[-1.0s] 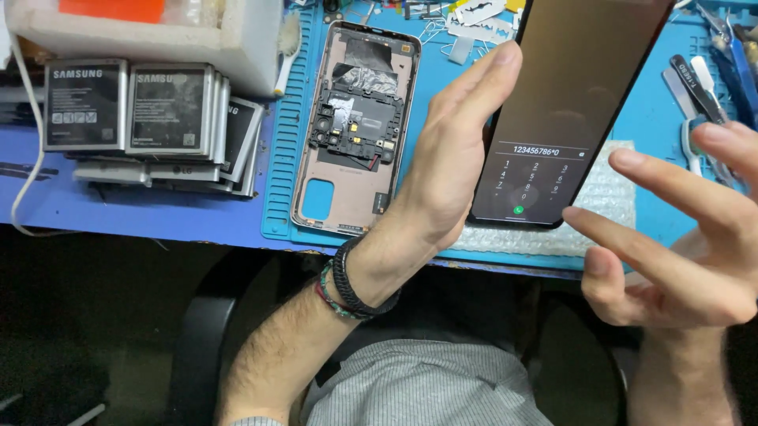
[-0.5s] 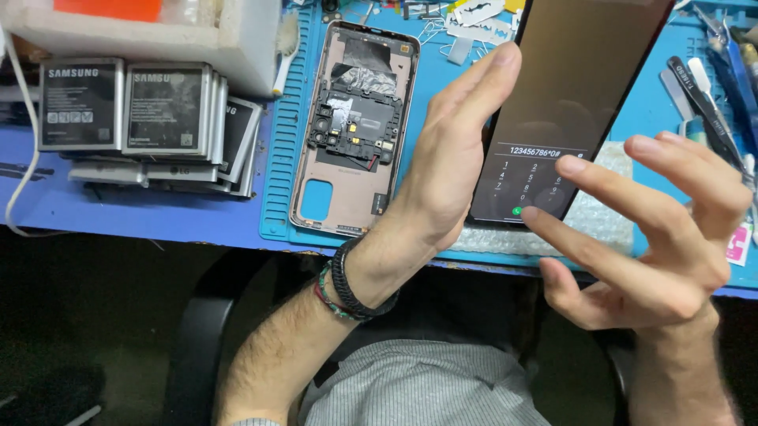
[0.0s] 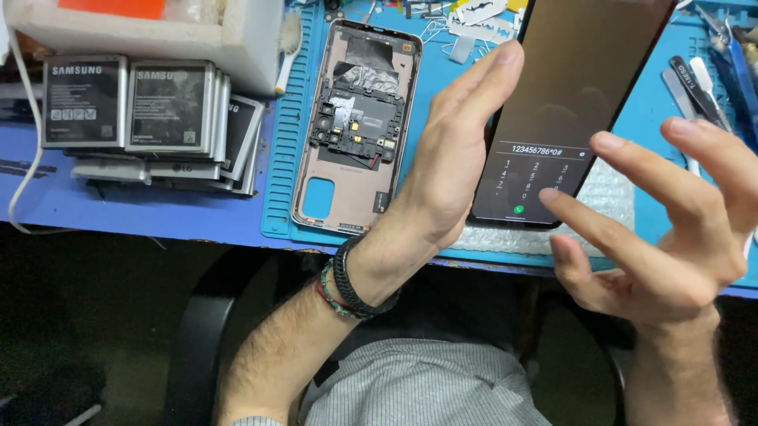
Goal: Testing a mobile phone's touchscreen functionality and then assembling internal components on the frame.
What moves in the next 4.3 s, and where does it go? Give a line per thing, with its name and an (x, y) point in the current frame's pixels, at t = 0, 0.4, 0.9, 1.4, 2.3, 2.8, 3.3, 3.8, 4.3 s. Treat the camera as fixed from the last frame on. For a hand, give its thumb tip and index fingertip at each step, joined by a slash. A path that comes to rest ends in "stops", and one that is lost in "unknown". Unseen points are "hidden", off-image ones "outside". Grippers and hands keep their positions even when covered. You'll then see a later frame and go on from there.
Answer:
right hand: (568, 235)/(547, 194) (624, 181)/(599, 163) (610, 181)/(584, 156) (611, 179)/(587, 154) (575, 120)/(638, 0) (557, 209)/(571, 139) (569, 156)/(655, 22) (551, 215)/(574, 148) (567, 218)/(570, 187)

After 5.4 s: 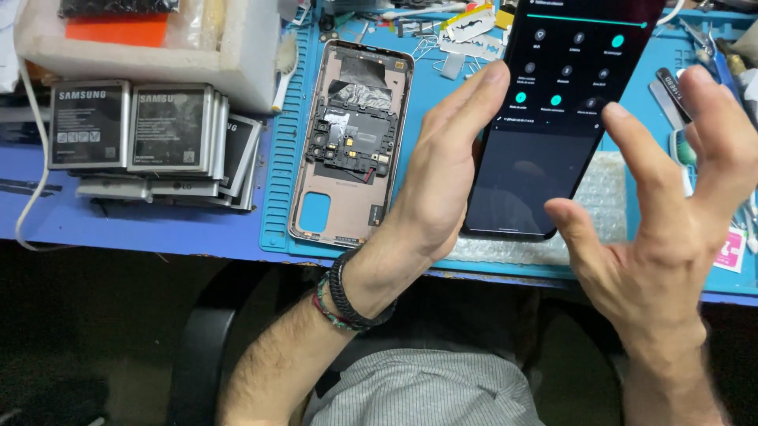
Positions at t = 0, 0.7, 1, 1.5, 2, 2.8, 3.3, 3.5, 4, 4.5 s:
black smartphone without back cover: (550, 109) (549, 107) (549, 109) (549, 109) (551, 108) (526, 94) (557, 94) (580, 98) (594, 129) (584, 183)
left hand: (496, 79)/(502, 57) (494, 77)/(503, 56) (495, 80)/(498, 57) (495, 82)/(499, 57) (487, 70)/(501, 49) (451, 53)/(496, 26) (476, 41)/(529, 61) (493, 57)/(522, 99) (501, 70)/(565, 79) (387, 59)/(450, 4)
right hand: (554, 200)/(613, 110) (544, 204)/(608, 112) (556, 200)/(635, 109) (557, 198)/(649, 110) (574, 186)/(628, 157) (598, 150)/(510, 128) (659, 127)/(504, 133) (684, 133)/(522, 138) (668, 186)/(584, 174) (586, 252)/(664, 202)

